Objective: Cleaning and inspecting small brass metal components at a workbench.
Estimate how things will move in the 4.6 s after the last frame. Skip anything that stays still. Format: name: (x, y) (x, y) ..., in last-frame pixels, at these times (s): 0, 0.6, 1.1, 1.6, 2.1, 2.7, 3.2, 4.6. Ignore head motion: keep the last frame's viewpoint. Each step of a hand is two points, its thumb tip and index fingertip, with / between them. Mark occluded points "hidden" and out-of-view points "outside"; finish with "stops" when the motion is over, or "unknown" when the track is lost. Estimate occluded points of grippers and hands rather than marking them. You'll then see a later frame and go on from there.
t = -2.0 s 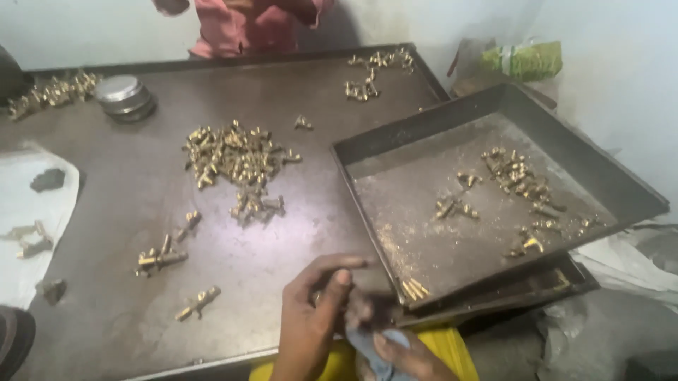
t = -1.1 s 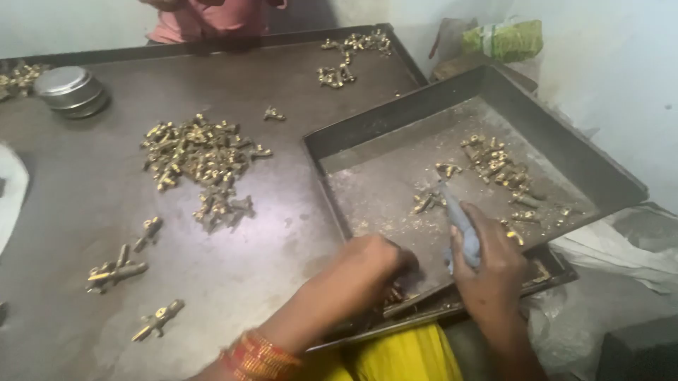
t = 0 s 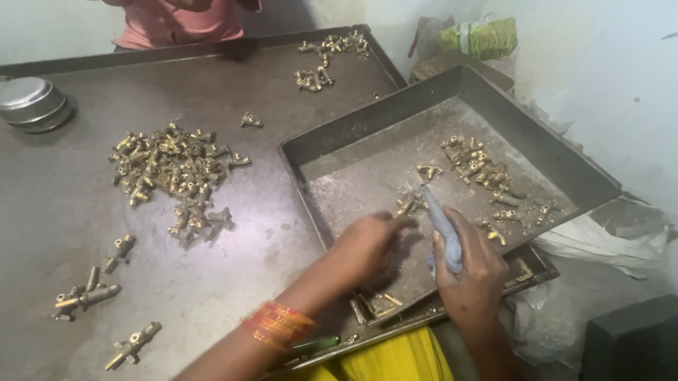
blue cloth-wrapped applicator cone: (445, 233) (427, 261) (391, 271) (409, 314) (406, 291) outside (363, 327) (477, 227)
brass valve body: hidden (388, 322) (358, 349) (341, 351) (321, 343) (298, 335) (309, 325) (189, 252)
small brass pin: hidden (416, 295) (377, 293) (348, 291) (366, 289) (304, 354) (323, 324) hidden
left hand: (408, 245)/(404, 242) (405, 303)/(398, 293) (369, 335)/(370, 333) (334, 302)/(337, 300) (302, 327)/(315, 301) (280, 302)/(281, 264) (302, 320)/(293, 293) (408, 208)/(402, 204)
right hand: (439, 234)/(449, 210) (433, 242)/(414, 232) (388, 270)/(394, 256) (377, 317)/(380, 296) (378, 300)/(383, 285) (322, 378)/(319, 354) (337, 337)/(342, 312) (467, 228)/(486, 211)

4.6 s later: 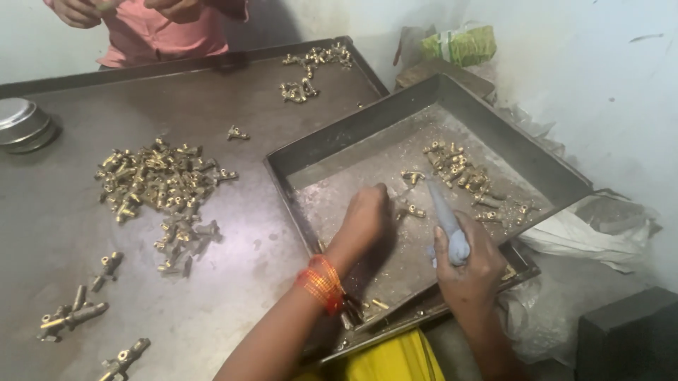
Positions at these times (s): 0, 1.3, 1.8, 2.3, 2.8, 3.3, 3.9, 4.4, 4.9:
blue cloth-wrapped applicator cone: (449, 228) (338, 370) (333, 375) (410, 307) (407, 237) (409, 236) (430, 252) (406, 266) (414, 262)
brass valve body: (388, 207) (281, 341) (282, 341) hidden hidden hidden (303, 325) (283, 350) (258, 380)
small brass pin: hidden hidden hidden hidden hidden hidden (354, 293) (344, 323) (295, 322)
left hand: (388, 211)/(382, 208) (278, 294)/(301, 280) (274, 299)/(282, 279) (245, 357)/(253, 309) (328, 226)/(333, 224) (342, 236)/(336, 235) (344, 314)/(344, 300) (339, 359)/(332, 357) (301, 349)/(290, 348)
right hand: (440, 229)/(457, 211) (329, 368)/(326, 335) (332, 376)/(317, 357) (389, 310)/(389, 273) (401, 241)/(410, 213) (403, 238)/(410, 216) (416, 236)/(413, 223) (387, 252)/(386, 255) (389, 273)/(387, 276)

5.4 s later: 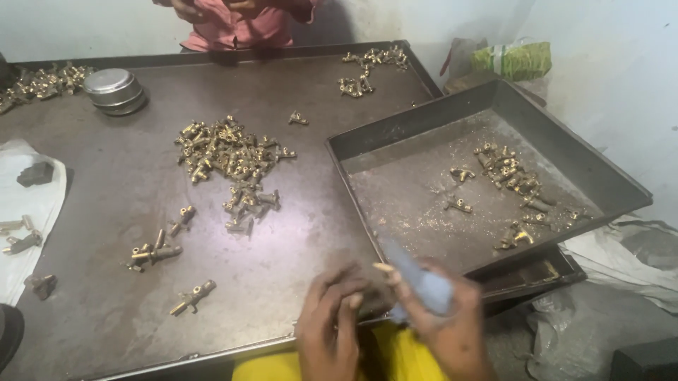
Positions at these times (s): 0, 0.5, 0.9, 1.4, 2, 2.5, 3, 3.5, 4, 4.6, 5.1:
blue cloth-wrapped applicator cone: (420, 284) (411, 307) (354, 342) (369, 326) (458, 313) (524, 216) (515, 219) (461, 298) (397, 316) (378, 338) (453, 273)
brass valve body: (326, 324) (323, 329) (321, 332) (343, 336) (232, 212) (241, 202) (241, 202) (241, 202) (241, 202) hidden hidden
brass valve body: (459, 204) (459, 204) (459, 204) (459, 204) (459, 204) (459, 204) (457, 196) (360, 228) (351, 272) (354, 282) hidden
small brass pin: (383, 268) (375, 287) (328, 337) hidden hidden hidden hidden hidden hidden hidden hidden
left hand: (356, 294)/(368, 287) (319, 293)/(334, 272) (302, 289)/(312, 269) (329, 303)/(345, 283) (252, 222)/(234, 207) (380, 193)/(384, 164) (464, 201)/(467, 193) (349, 225)/(345, 202) (321, 248)/(341, 240) (349, 252)/(355, 236) (302, 299)/(313, 258)
right hand: (396, 288)/(397, 268) (387, 307)/(390, 291) (346, 348)/(346, 330) (347, 342)/(354, 318) (432, 319)/(438, 290) (513, 209)/(532, 200) (504, 213)/(522, 202) (453, 286)/(445, 273) (379, 315)/(375, 287) (371, 321)/(361, 302) (433, 282)/(434, 272)

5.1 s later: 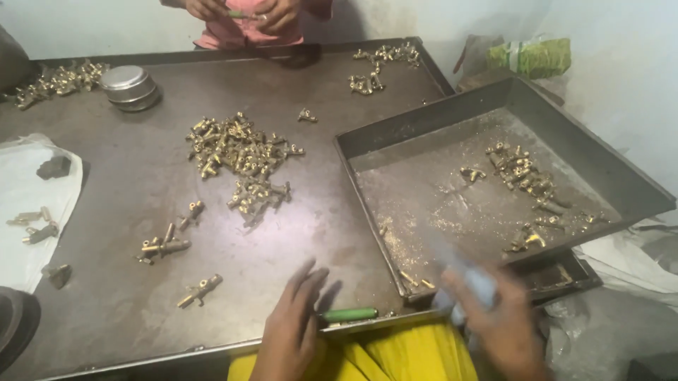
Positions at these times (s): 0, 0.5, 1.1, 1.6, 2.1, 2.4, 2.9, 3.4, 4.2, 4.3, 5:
blue cloth-wrapped applicator cone: (464, 280) (473, 230) (474, 230) (439, 243) (417, 270) (449, 277) (435, 282) (363, 340) (544, 240) (556, 220) (553, 226)
brass valve body: hidden hidden hidden (409, 303) (380, 341) (338, 305) (340, 323) (341, 340) (247, 232) stops
small brass pin: hidden hidden hidden hidden hidden (361, 270) (401, 267) hidden hidden hidden hidden
left hand: (307, 303)/(319, 262) (396, 214)/(401, 212) (408, 217)/(417, 215) (417, 301)/(416, 292) (395, 324)/(391, 324) (352, 285)/(347, 279) (342, 297)/(353, 276) (322, 284)/(333, 263) (324, 221)/(315, 190) (381, 229)/(379, 200) (414, 290)/(427, 288)
right hand: (442, 289)/(444, 279) (466, 234)/(479, 209) (467, 234)/(480, 210) (454, 234)/(448, 225) (402, 259)/(406, 255) (436, 258)/(439, 251) (405, 290)/(410, 269) (355, 340)/(354, 316) (515, 239)/(519, 237) (532, 220)/(544, 211) (534, 219)/(553, 209)

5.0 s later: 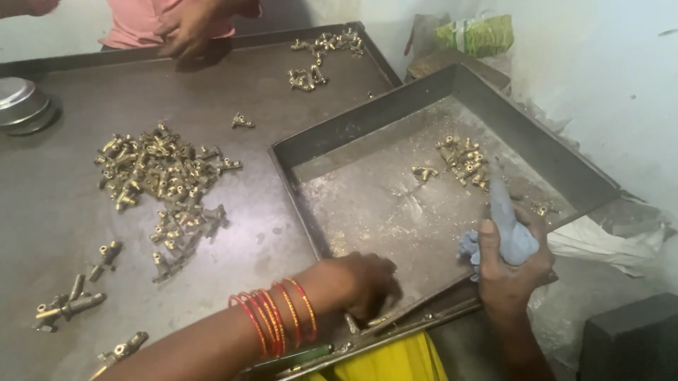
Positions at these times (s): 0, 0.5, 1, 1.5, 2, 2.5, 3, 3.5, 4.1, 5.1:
blue cloth-wrapped applicator cone: (506, 229) (503, 230) (502, 231) (502, 233) (504, 233) (494, 234) (489, 234) (492, 241) (380, 350) outside
brass valve body: hidden hidden hidden hidden hidden hidden hidden (371, 231) (279, 294) (257, 350)
small brass pin: (366, 307) (346, 260) (328, 219) stops
small brass pin: (377, 320) (377, 320) (377, 320) (367, 306) (347, 268) (332, 238) stops
bunch of brass valve bodies: (464, 160) (464, 160) (464, 160) (464, 160) (464, 160) (461, 164) (403, 232) (401, 239) stops
left hand: (369, 309)/(383, 304) (363, 275)/(357, 273) (376, 290)/(385, 285) (366, 308)/(367, 302) (367, 216)/(363, 214) (464, 174)/(481, 145) (394, 188)/(404, 184) (379, 230)/(377, 227) (261, 289)/(271, 267) (249, 322)/(262, 296)
right hand: (487, 222)/(505, 209) (484, 222)/(503, 209) (484, 222)/(503, 208) (485, 225)/(505, 210) (486, 224)/(506, 208) (476, 226)/(499, 212) (474, 227)/(496, 212) (477, 232)/(504, 215) (366, 354)/(360, 328) outside/(293, 355)

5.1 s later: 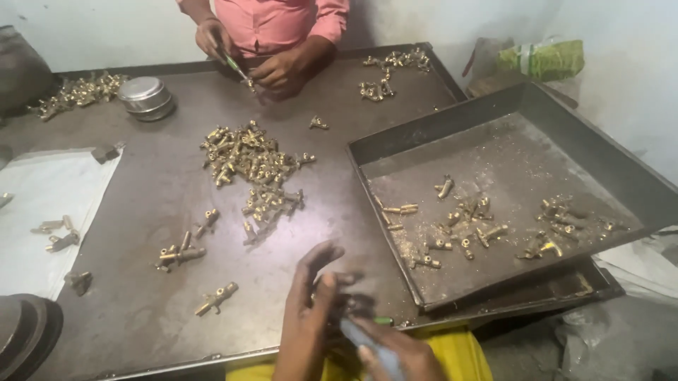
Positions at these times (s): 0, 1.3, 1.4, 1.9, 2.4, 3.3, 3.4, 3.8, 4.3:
blue cloth-wrapped applicator cone: (375, 351) (495, 234) (496, 233) (526, 238) (447, 260) (401, 309) (409, 306) (388, 334) (387, 320)
brass valve body: (339, 302) hidden hidden (401, 266) (410, 335) (356, 321) (354, 323) (331, 313) (357, 325)
left hand: (336, 276)/(343, 260) (413, 200)/(414, 200) (414, 202)/(414, 202) (427, 258)/(429, 247) (418, 326)/(419, 317) (368, 300)/(375, 300) (366, 300)/(373, 296) (311, 274)/(318, 249) (346, 298)/(358, 275)
right hand: (365, 353)/(354, 327) (488, 239)/(503, 212) (489, 237)/(504, 211) (516, 225)/(521, 207) (441, 244)/(440, 233) (387, 315)/(388, 285) (393, 310)/(393, 280) (375, 334)/(374, 302) (367, 337)/(377, 311)

